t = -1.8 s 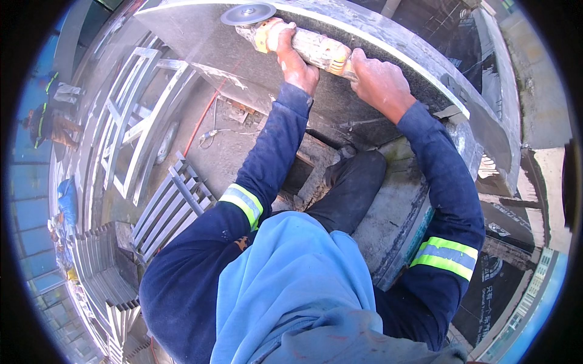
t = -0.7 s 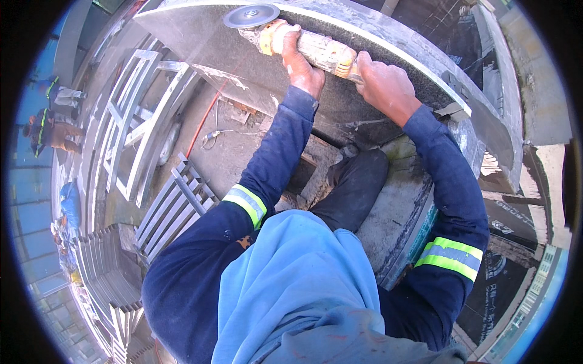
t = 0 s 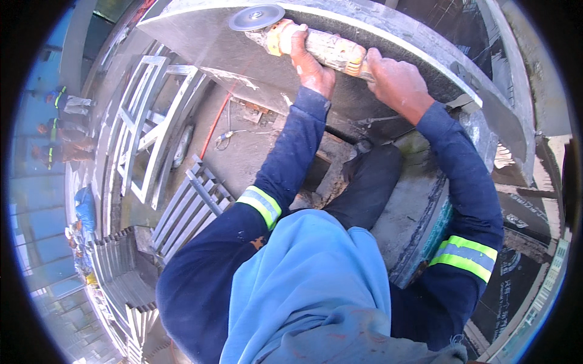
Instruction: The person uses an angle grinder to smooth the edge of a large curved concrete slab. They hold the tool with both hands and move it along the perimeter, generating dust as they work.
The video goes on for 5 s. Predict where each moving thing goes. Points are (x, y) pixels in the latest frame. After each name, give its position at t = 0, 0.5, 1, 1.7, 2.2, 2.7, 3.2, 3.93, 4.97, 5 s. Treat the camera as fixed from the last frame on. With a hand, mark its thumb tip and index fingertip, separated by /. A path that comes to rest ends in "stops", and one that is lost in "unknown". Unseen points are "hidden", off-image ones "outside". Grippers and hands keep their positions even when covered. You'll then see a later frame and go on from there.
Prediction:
dusty yellow angle grinder: (308, 42) (303, 40) (304, 40) (307, 39) (311, 43) (314, 43) (314, 43) (317, 45) (320, 50) (321, 50)
left hand: (300, 30)/(304, 27) (295, 28)/(297, 23) (297, 27)/(300, 23) (299, 27)/(302, 25) (306, 31)/(309, 29) (309, 32)/(312, 30) (307, 30)/(311, 28) (311, 33)/(315, 29) (314, 37)/(317, 34) (315, 38)/(318, 35)
right hand: (375, 76)/(376, 59) (374, 69)/(373, 56) (373, 70)/(372, 55) (375, 74)/(376, 59) (381, 77)/(382, 61) (383, 80)/(384, 63) (382, 78)/(384, 63) (386, 81)/(387, 66) (390, 86)/(390, 71) (391, 88)/(392, 73)

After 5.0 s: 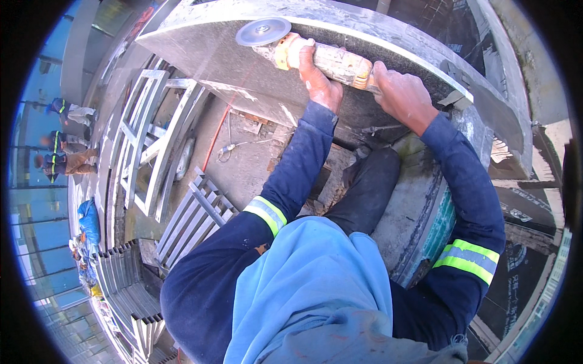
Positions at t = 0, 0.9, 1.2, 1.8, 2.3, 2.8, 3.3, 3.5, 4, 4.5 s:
dusty yellow angle grinder: (313, 56) (309, 48) (316, 53) (320, 54) (321, 55) (321, 55) (320, 53) (326, 56) stops
left hand: (307, 45)/(310, 41) (302, 37)/(306, 35) (311, 42)/(315, 39) (313, 42)/(317, 40) (316, 43)/(318, 40) (316, 44)/(319, 40) (314, 41)/(317, 37) (320, 45)/(323, 41) (323, 46)/(327, 43) (324, 47)/(328, 44)
right hand: (383, 88)/(383, 74) (378, 81)/(378, 65) (385, 88)/(386, 72) (388, 89)/(389, 75) (389, 90)/(390, 76) (390, 90)/(391, 75) (387, 88)/(388, 73) (393, 92)/(394, 78) (396, 93)/(396, 79) (396, 95)/(398, 80)

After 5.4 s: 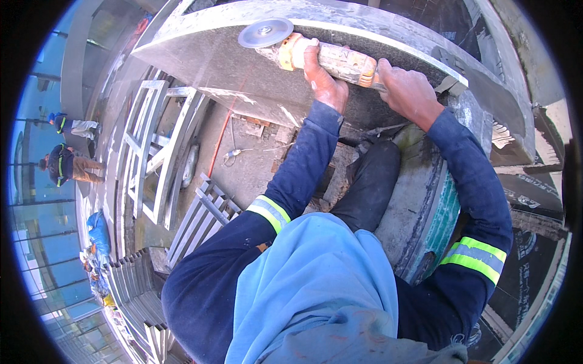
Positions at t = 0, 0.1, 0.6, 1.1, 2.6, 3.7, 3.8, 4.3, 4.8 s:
dusty yellow angle grinder: (316, 56) (319, 60) (321, 59) (319, 56) (179, 216) (198, 177) (199, 176) (214, 170) (192, 179)
left hand: (310, 45)/(314, 41) (313, 47)/(318, 43) (315, 47)/(319, 44) (313, 45)/(317, 41) (167, 214)/(172, 207) (186, 169)/(196, 165) (188, 166)/(199, 164) (204, 160)/(214, 158) (183, 170)/(191, 167)
right hand: (385, 89)/(385, 68) (388, 92)/(389, 72) (390, 93)/(391, 74) (388, 87)/(389, 73) (225, 35)/(214, 15) (286, 47)/(270, 15) (285, 48)/(269, 14) (283, 46)/(274, 12) (235, 115)/(240, 88)

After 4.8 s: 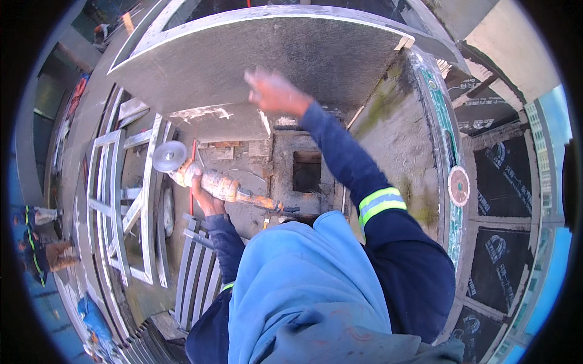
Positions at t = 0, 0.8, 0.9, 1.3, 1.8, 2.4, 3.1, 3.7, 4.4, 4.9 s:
dusty yellow angle grinder: (208, 180) (243, 148) (257, 146) (277, 140) (284, 57) (295, 37) (294, 37) (295, 38) (299, 39) (305, 38)
left hand: (197, 171)/(202, 169) (238, 136)/(239, 131) (253, 134)/(253, 129) (273, 131)/(276, 128) (284, 48)/(281, 46) (293, 29)/(291, 28) (291, 30)/(290, 28) (294, 30)/(292, 29) (298, 30)/(295, 29) (304, 31)/(301, 30)
right hand: (253, 96)/(251, 75) (278, 192)/(287, 159) (284, 188)/(296, 157) (305, 177)/(318, 153) (332, 83)/(339, 69) (340, 59)/(345, 47) (341, 57)/(344, 43) (342, 56)/(345, 45) (346, 57)/(349, 46) (352, 59)/(356, 48)

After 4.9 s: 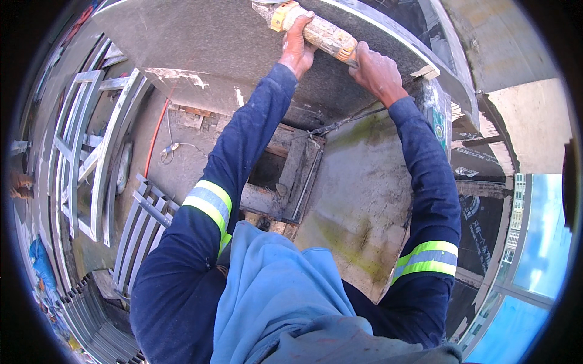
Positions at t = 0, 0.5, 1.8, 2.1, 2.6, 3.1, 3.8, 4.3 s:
dusty yellow angle grinder: (307, 25) (295, 22) (293, 22) (303, 26) (320, 31) (320, 31) (247, 10) (229, 8)
left hand: (308, 17)/(306, 14) (295, 12)/(295, 10) (294, 12)/(296, 11) (303, 16)/(303, 13) (323, 21)/(319, 18) (321, 22)/(319, 20) outside outside
right hand: (354, 66)/(363, 55) (345, 58)/(353, 48) (344, 60)/(352, 49) (350, 65)/(359, 54) (364, 73)/(373, 63) (364, 74)/(373, 62) (301, 38)/(306, 27) (281, 33)/(287, 21)

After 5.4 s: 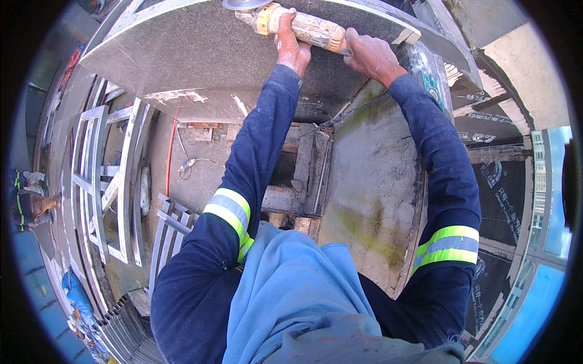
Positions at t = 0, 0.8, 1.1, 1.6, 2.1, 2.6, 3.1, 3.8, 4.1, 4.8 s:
dusty yellow angle grinder: (293, 25) (298, 29) (298, 23) (299, 23) (300, 24) (300, 23) (309, 28) (315, 31) (317, 32) (274, 35)
left hand: (292, 14)/(290, 12) (294, 18)/(292, 16) (295, 12)/(294, 12) (296, 14)/(294, 12) (297, 13)/(295, 11) (300, 13)/(299, 13) (305, 16)/(304, 16) (310, 18)/(309, 18) (313, 18)/(312, 18) (269, 20)/(270, 18)
right hand: (349, 54)/(356, 42) (354, 59)/(360, 44) (354, 54)/(359, 40) (356, 53)/(360, 39) (358, 53)/(362, 40) (358, 55)/(363, 40) (365, 58)/(369, 46) (371, 65)/(375, 54) (373, 66)/(377, 55) (337, 69)/(341, 59)

